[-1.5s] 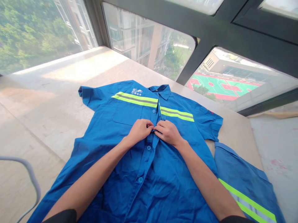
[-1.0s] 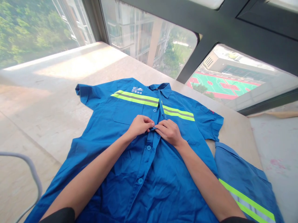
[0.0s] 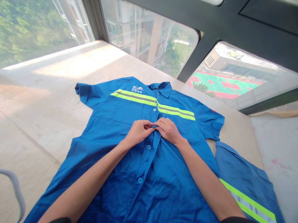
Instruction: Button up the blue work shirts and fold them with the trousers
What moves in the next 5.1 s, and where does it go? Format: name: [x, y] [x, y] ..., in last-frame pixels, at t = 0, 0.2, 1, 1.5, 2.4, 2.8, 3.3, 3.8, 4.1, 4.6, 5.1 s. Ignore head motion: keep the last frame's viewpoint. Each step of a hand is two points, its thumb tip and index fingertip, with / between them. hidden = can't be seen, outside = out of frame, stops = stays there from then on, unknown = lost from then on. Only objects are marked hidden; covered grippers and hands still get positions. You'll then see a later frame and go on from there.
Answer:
blue work shirt with reflective stripes: [147, 148] [147, 148] [147, 148] [146, 148] [146, 149] [146, 149] [147, 148] [146, 148] [146, 149] [145, 153] [145, 154]
left hand: [154, 130]/[155, 128] [152, 129]/[156, 129] [151, 127]/[156, 126] [150, 128]/[155, 126] [153, 125]/[154, 127] [151, 124]/[151, 127] [150, 125]/[149, 127] [149, 123]/[150, 122] [152, 121]/[150, 118] [153, 123]/[152, 118] [155, 130]/[157, 120]
right hand: [155, 127]/[152, 126] [155, 126]/[152, 126] [157, 125]/[153, 126] [157, 125]/[157, 122] [155, 129]/[155, 131] [155, 130]/[155, 132] [153, 128]/[153, 127] [162, 120]/[161, 112] [163, 118]/[162, 113] [165, 115]/[163, 115] [165, 119]/[163, 118]

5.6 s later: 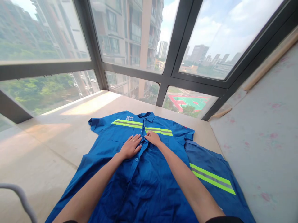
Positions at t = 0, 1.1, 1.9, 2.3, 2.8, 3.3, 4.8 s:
blue work shirt with reflective stripes: [137, 162] [136, 163] [138, 155] [138, 152] [138, 151] [139, 152] [139, 149]
left hand: [141, 146]/[143, 138] [144, 135]/[140, 137] [142, 128]/[143, 126] [148, 136]/[145, 125] [142, 134]/[144, 128] [143, 132]/[143, 133] [141, 131]/[144, 131]
right hand: [146, 136]/[147, 137] [147, 139]/[147, 134] [148, 129]/[143, 125] [146, 130]/[142, 129] [146, 127]/[146, 128] [146, 130]/[142, 129] [145, 131]/[144, 132]

